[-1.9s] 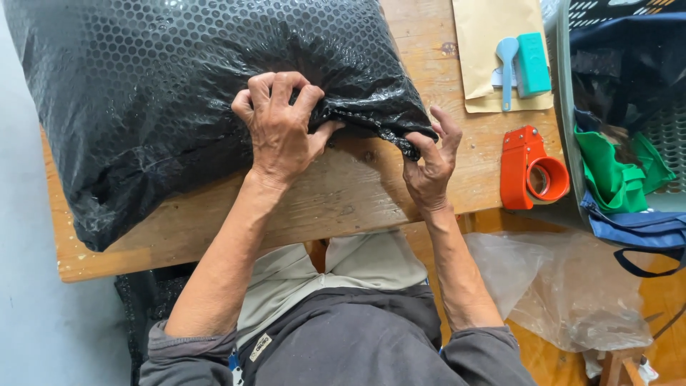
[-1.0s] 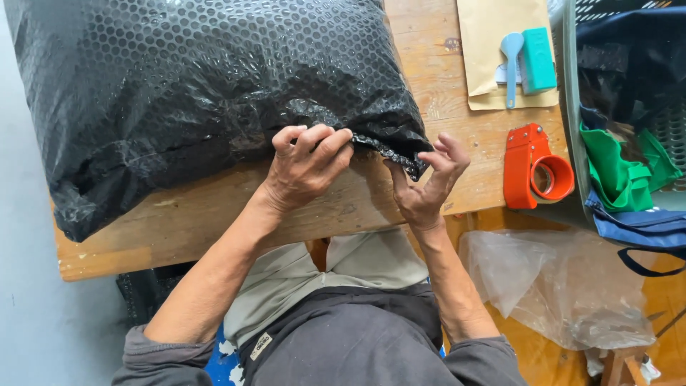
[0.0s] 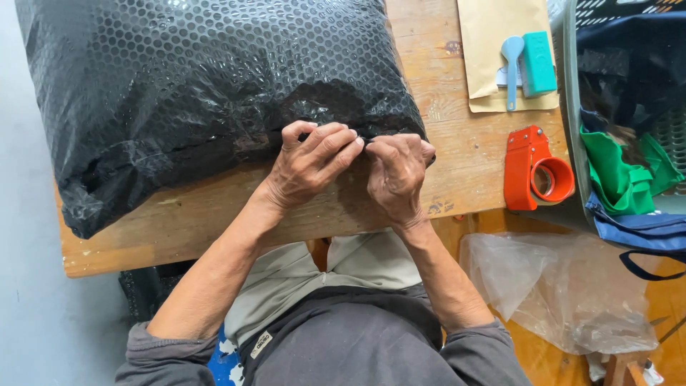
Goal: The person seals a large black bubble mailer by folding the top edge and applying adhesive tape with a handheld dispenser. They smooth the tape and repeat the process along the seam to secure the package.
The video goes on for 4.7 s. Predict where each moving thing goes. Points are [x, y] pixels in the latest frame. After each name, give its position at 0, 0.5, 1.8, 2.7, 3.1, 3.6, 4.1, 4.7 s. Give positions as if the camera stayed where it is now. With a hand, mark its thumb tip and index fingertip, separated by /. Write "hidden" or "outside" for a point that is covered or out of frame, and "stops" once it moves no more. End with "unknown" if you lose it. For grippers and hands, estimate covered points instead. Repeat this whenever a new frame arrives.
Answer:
large black bubble mailer: [217, 80] [215, 80] [214, 85] [214, 84] [209, 85] [209, 87] [218, 89] [203, 96]
orange tape dispenser: [534, 169] [534, 169] [534, 169] [533, 170] [532, 171] [532, 171] [536, 168] [405, 246]
left hand: [353, 150]/[362, 144] [348, 142]/[354, 139] [341, 130]/[330, 130] [339, 126]/[325, 139] [340, 125]/[329, 134] [340, 125]/[329, 135] [344, 125]/[330, 136] [306, 156]/[289, 153]
right hand: [368, 147]/[366, 149] [361, 149]/[365, 147] [352, 125]/[363, 130] [502, 186]/[538, 183] [436, 188]/[473, 171] [421, 148]/[429, 141] [500, 176]/[548, 174] [411, 263]/[415, 268]

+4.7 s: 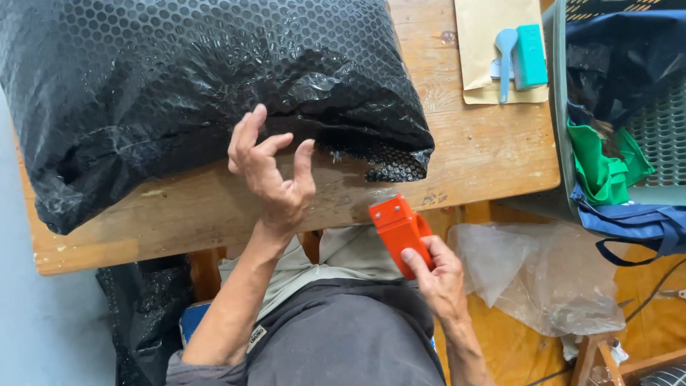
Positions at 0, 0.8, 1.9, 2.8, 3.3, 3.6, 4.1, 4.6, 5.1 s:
orange tape dispenser: [403, 235] [337, 249] [336, 257] [337, 258] [364, 264] [386, 275] [390, 276] [375, 253] [518, 163]
left hand: [307, 142]/[290, 139] [310, 216]/[300, 195] [310, 212]/[298, 199] [295, 206]/[278, 190] [356, 251]/[352, 233] [371, 264]/[388, 253] [386, 268]/[389, 253] [391, 286]/[396, 270] [307, 216]/[343, 170]
right hand: [408, 252]/[412, 257] [341, 269]/[347, 268] [333, 288]/[344, 269] [331, 289]/[351, 273] [354, 285]/[350, 262] [357, 291]/[364, 262] [364, 297]/[378, 289] [374, 284]/[381, 275] [486, 179]/[521, 181]

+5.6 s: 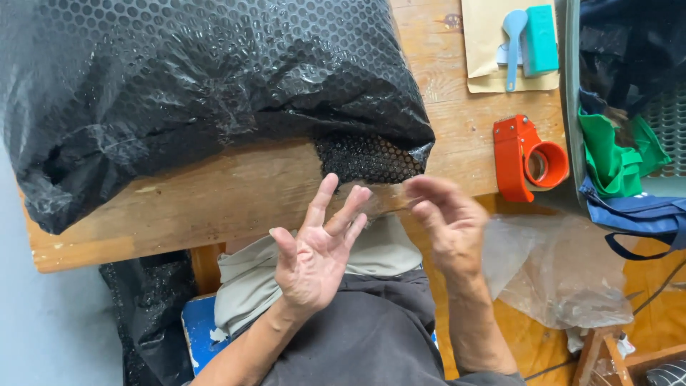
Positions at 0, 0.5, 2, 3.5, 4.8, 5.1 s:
large black bubble mailer: [204, 66] [204, 66] [194, 67] [174, 82] [172, 72] [174, 71]
strip of clear tape: [354, 220] [369, 227] [326, 198] [328, 117] hidden hidden
left hand: [269, 230]/[334, 175] [384, 278]/[347, 205] [330, 134]/[331, 135] [324, 97]/[322, 111] [327, 111]/[322, 112] [326, 112]/[320, 114]
right hand: [416, 201]/[418, 177] [376, 235]/[378, 231] [333, 202]/[333, 194] [329, 135]/[330, 93] [346, 112]/[380, 53] [341, 117]/[351, 109]

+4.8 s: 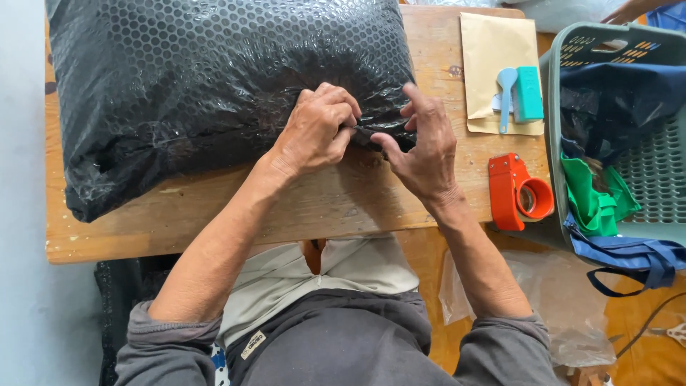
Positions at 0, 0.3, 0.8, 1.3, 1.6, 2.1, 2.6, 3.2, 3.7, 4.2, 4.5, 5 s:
large black bubble mailer: [230, 84] [233, 82] [234, 77] [234, 74] [233, 73] [235, 68] [236, 66] stops
left hand: [353, 131]/[349, 131] [353, 131]/[349, 132] [356, 128]/[350, 134] [362, 113]/[348, 120] [356, 106]/[348, 113] [366, 105]/[354, 99] [367, 106]/[351, 99] [348, 125]/[355, 113] [351, 124]/[357, 113] [353, 131]/[356, 103] [349, 126]/[358, 109] [337, 124]/[277, 56]
right hand: [373, 132]/[409, 85] [369, 135]/[378, 129] [371, 132]/[378, 136] [370, 122]/[406, 104] [379, 116]/[413, 88] [378, 115]/[406, 87] [349, 134]/[399, 87] [357, 143]/[403, 82] [377, 118]/[399, 85] [353, 114]/[399, 87] [367, 141]/[401, 86] [356, 128]/[402, 82]

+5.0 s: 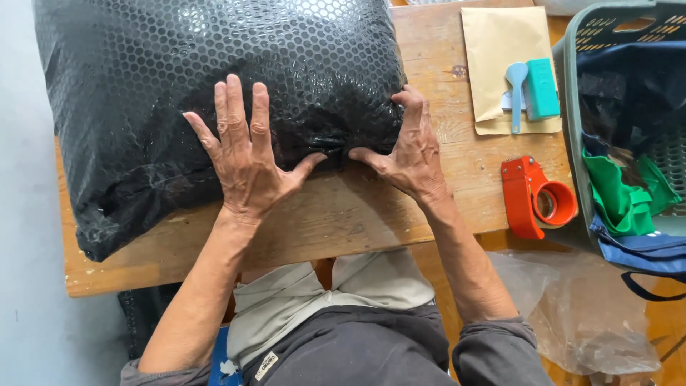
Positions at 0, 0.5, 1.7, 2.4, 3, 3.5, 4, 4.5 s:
large black bubble mailer: [222, 99] [187, 91] [205, 91] [203, 90] [204, 89] [206, 91] [202, 87] [202, 87]
left hand: [329, 147]/[259, 88] [292, 137]/[209, 79] [361, 161]/[362, 162] [347, 154]/[359, 158] [359, 167]/[355, 164] [355, 162]/[352, 169] [356, 163]/[353, 175] [357, 165]/[354, 176]
right hand: [351, 149]/[394, 99] [328, 158]/[352, 99] [380, 178]/[382, 174] [373, 174]/[382, 166] [373, 172]/[379, 168] [373, 172]/[374, 173] [361, 179]/[370, 174] [379, 146]/[390, 151]

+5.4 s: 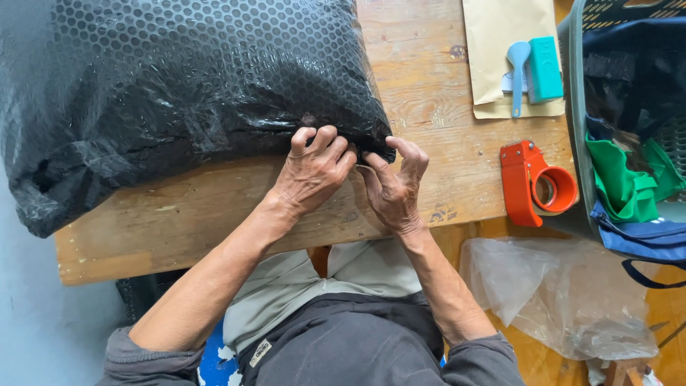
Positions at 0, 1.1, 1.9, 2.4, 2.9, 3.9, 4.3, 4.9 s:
large black bubble mailer: [184, 72] [187, 72] [186, 66] [188, 63] stops
left hand: [346, 152]/[344, 160] [343, 153]/[344, 162] [343, 150]/[347, 154] [342, 144]/[346, 152] [345, 138]/[348, 142] [345, 141]/[343, 144] [338, 133]/[341, 139] [347, 136]/[344, 145]
right hand: [359, 164]/[365, 157] [360, 154]/[379, 150] [368, 151]/[371, 142] [363, 152]/[374, 146] [369, 144]/[376, 143] [370, 147]/[384, 145] [372, 142]/[390, 133] [361, 150]/[375, 141]

